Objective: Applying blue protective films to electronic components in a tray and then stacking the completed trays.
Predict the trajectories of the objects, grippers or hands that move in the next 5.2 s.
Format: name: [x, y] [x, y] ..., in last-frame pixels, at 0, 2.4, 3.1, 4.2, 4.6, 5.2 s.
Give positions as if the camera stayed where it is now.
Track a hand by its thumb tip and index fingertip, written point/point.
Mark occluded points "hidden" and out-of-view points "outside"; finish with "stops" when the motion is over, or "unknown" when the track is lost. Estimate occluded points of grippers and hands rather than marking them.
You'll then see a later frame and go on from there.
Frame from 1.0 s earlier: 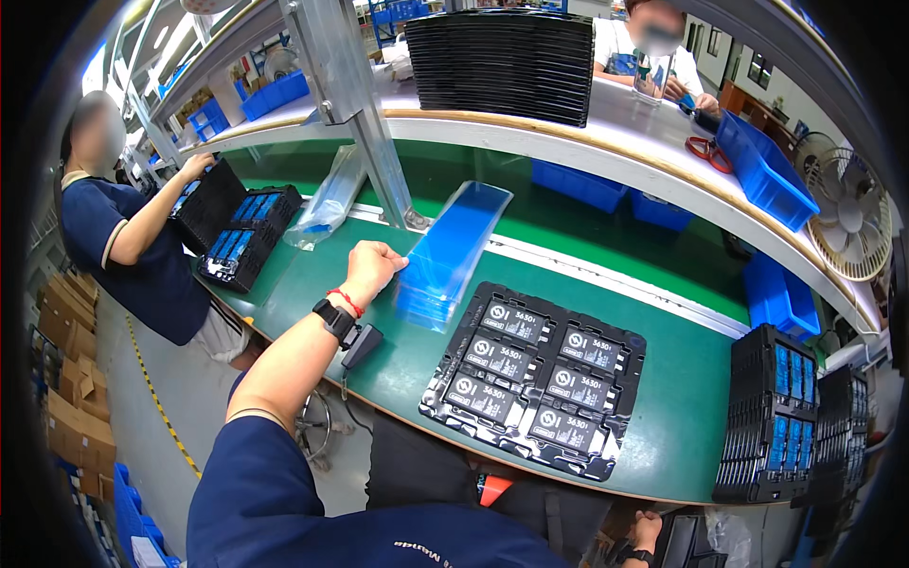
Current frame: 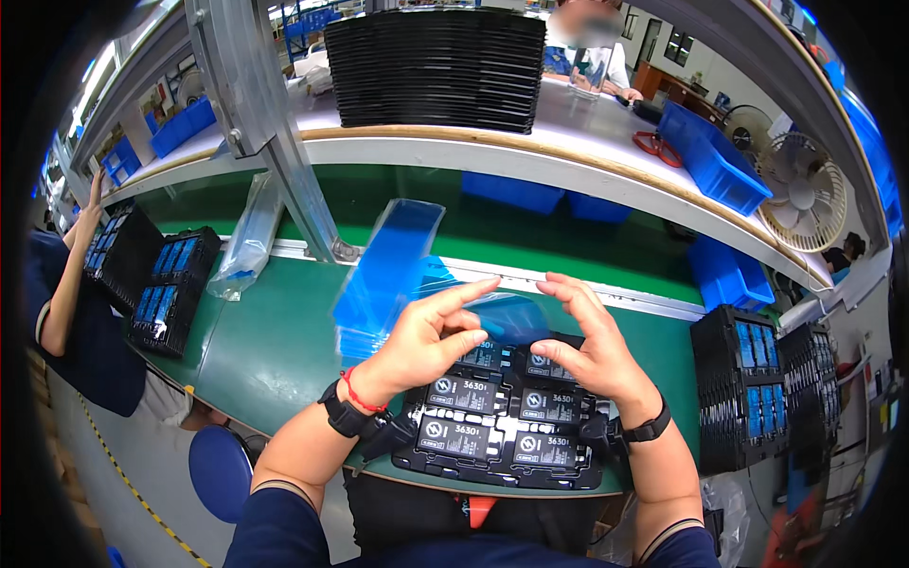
clear backing sheet for blue films: [490, 310] [467, 323] [470, 322] [502, 353] [464, 305] [471, 314]
blue protective film: hidden hidden hidden [513, 362] [566, 360] [550, 402]
left hand: [481, 340]/[492, 283] [455, 332]/[471, 285] [463, 338]/[476, 290] [500, 365]/[509, 336] [484, 335]/[476, 339] unknown
right hand: [537, 347]/[544, 291] [577, 355]/[580, 359] [572, 364]/[583, 361] [540, 360]/[549, 350] [612, 374]/[618, 374] [578, 394]/[586, 400]

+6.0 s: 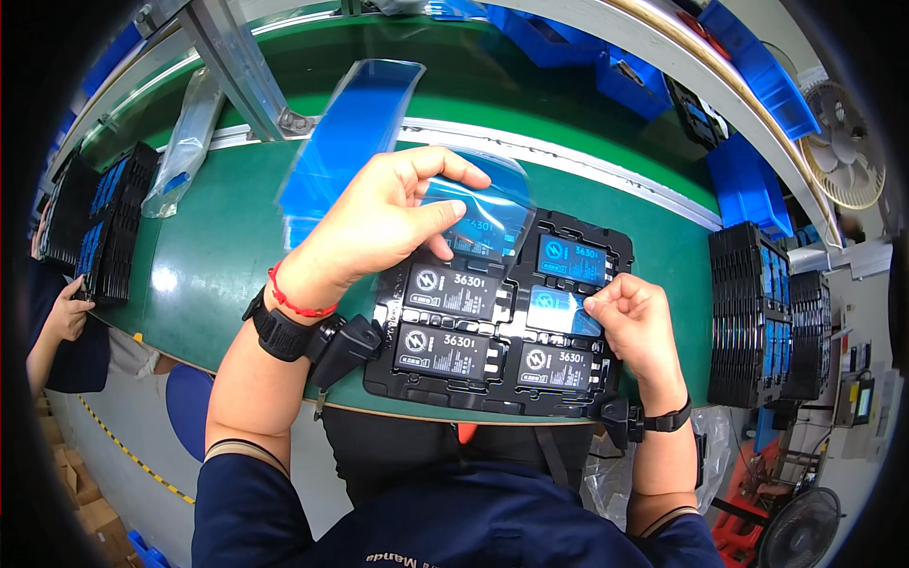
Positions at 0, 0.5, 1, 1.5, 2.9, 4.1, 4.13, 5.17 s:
clear backing sheet for blue films: [480, 203] [498, 210] [523, 251] [478, 231] [494, 201] [507, 239] [505, 240] [470, 36]
blue protective film: hidden hidden [541, 257] [581, 363] [554, 364] stops
left hand: [472, 208]/[487, 187] [490, 224]/[507, 163] [510, 250]/[515, 239] [467, 206]/[480, 185] [471, 213]/[489, 185] [516, 215]/[510, 228] [512, 213]/[494, 227] [449, 66]/[464, 50]
right hand: [589, 304]/[597, 311] [565, 294]/[601, 246] [570, 274]/[581, 259] [617, 353]/[622, 357] [577, 358]/[591, 363] [568, 226]/[578, 229] [574, 223]/[584, 226] [591, 193]/[594, 182]

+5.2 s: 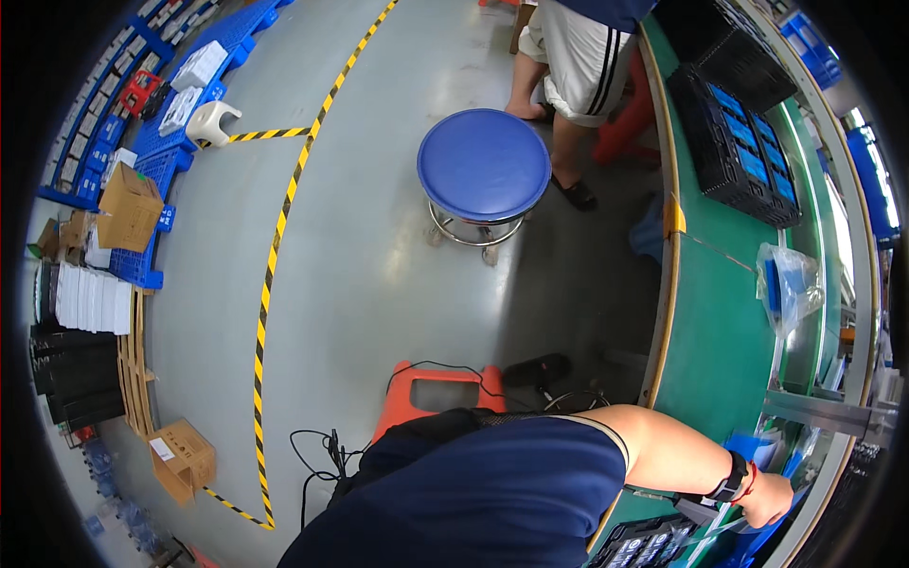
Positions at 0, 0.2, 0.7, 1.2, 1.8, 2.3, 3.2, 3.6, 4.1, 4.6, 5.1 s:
clear backing sheet for blue films: [767, 531] [771, 532] [760, 537] [769, 483] [757, 484] [756, 483] [722, 540] [699, 554] [746, 492] [744, 498] [742, 499]
blue protective film: hidden hidden hidden hidden hidden hidden hidden [705, 560] outside [646, 546] [642, 543]
left hand: [757, 519]/[762, 524] [758, 517]/[759, 523] [748, 521]/[752, 522] [756, 486]/[762, 492] [761, 475]/[765, 482] [759, 476]/[763, 481] [720, 539]/[747, 532] [713, 549]/[711, 532] [761, 493]/[763, 487] stops
right hand: outside outside outside [680, 558]/[676, 562] [668, 551]/[665, 556] [667, 550]/[664, 554] [703, 555]/[716, 558] outside outside [639, 556]/[635, 563] [636, 552]/[632, 559]

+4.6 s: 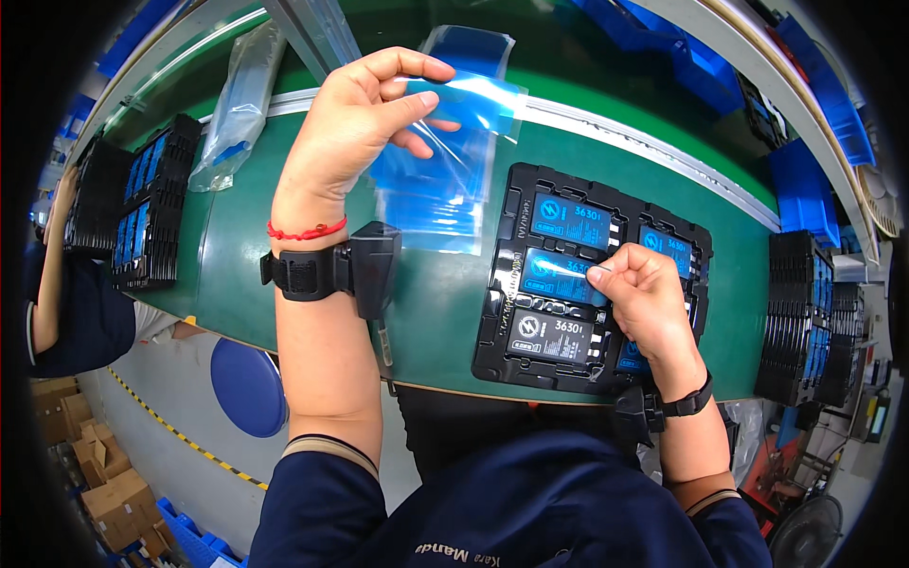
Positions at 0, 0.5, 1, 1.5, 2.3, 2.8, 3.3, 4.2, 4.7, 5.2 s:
clear backing sheet for blue films: [462, 125] [468, 126] [466, 128] [465, 126] [467, 126] [479, 127] [570, 188] [566, 214] [567, 233] [470, 194]
blue protective film: [476, 104] [482, 106] [481, 112] [482, 111] [483, 113] [493, 118] [576, 179] [582, 195] [599, 235] [554, 334]
left hand: [440, 97]/[450, 72] [444, 100]/[455, 77] [445, 102]/[456, 78] [445, 103]/[457, 82] [448, 106]/[460, 85] [471, 108]/[479, 77] [573, 205]/[595, 142] [593, 179]/[591, 205] [591, 218]/[594, 224] [541, 119]/[540, 130]
right hand: [591, 274]/[601, 282] [587, 274]/[595, 283] [585, 287]/[595, 288] [595, 273]/[603, 282] [588, 272]/[598, 282] [598, 264]/[621, 261] [584, 218]/[600, 201] [595, 236]/[611, 212] [630, 238]/[636, 239] [592, 326]/[603, 335]

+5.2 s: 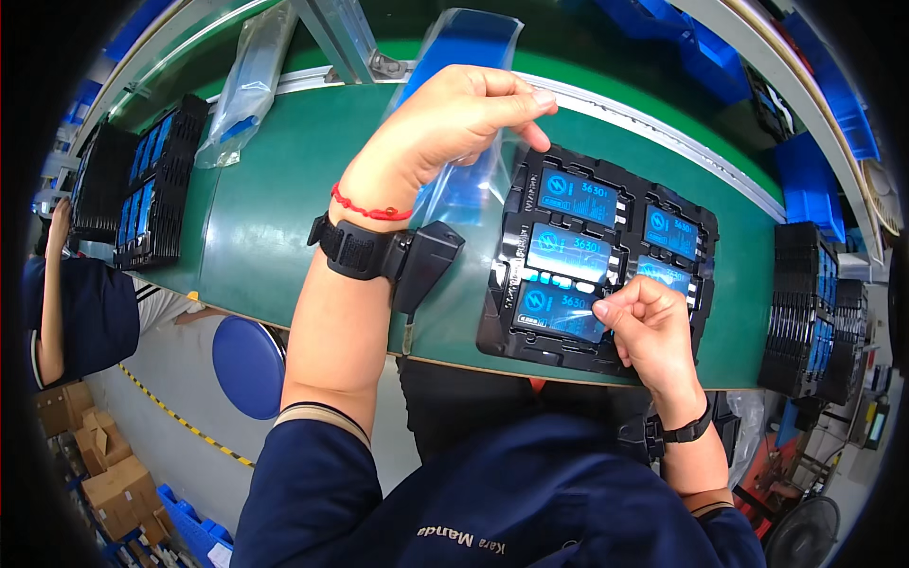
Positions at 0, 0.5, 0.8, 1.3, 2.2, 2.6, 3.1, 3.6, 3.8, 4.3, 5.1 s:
black tray of six batteries: [611, 264] [611, 264] [611, 264] [611, 264] [611, 264] [611, 264] [612, 273] [676, 360] [703, 370] [848, 395] [861, 352]
clear backing sheet for blue films: [480, 168] [481, 170] [482, 169] [481, 171] [635, 381] [676, 396] hidden hidden hidden hidden hidden
blue protective film: [561, 311] [561, 316] [561, 314] [555, 315] [545, 306] stops
left hand: [552, 95]/[550, 107] [555, 100]/[550, 113] [555, 100]/[548, 115] [552, 106]/[546, 116] [659, 378]/[679, 338] [471, 252]/[450, 221] [468, 261]/[458, 232] [531, 322]/[526, 291] [541, 318]/[540, 289] [560, 286]/[559, 280] [566, 311]/[566, 310]
right hand: [599, 305]/[610, 315] [593, 312]/[602, 319] [592, 310]/[600, 317] [587, 311]/[596, 317] [610, 387]/[623, 364] [686, 400]/[682, 398] [651, 365]/[650, 372] [680, 392]/[665, 373] [694, 410]/[686, 383] [787, 436]/[795, 415] [798, 380]/[800, 373]

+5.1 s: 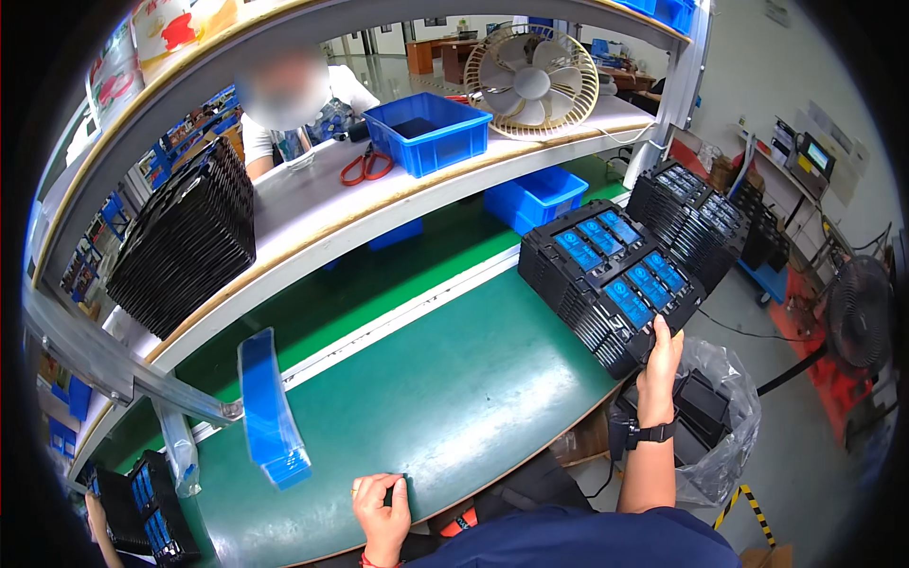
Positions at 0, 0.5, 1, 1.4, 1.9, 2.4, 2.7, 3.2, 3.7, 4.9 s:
black tray of six batteries: [621, 264] [614, 260] [591, 284] stops
stack of black battery trays: [185, 241] [185, 241] [185, 241] [185, 241] [206, 234] [212, 240] [216, 262] [228, 284] [237, 301] [453, 407]
left hand: [399, 483]/[398, 483] [404, 480]/[402, 480] [393, 491]/[387, 478] [183, 359]/[173, 344] [170, 316]/[195, 314] [173, 320]/[221, 310] [153, 352]/[190, 291] [144, 380]/[187, 327] [146, 436]/[178, 376] [330, 464]/[372, 446]
right hand: [662, 317]/[664, 306] [657, 306]/[668, 296] [657, 303]/[678, 299] [440, 254]/[446, 187] [184, 230]/[190, 196] [186, 253]/[182, 211] [177, 291]/[167, 247] [287, 123]/[300, 144] [267, 142]/[247, 183] [586, 387]/[550, 378]

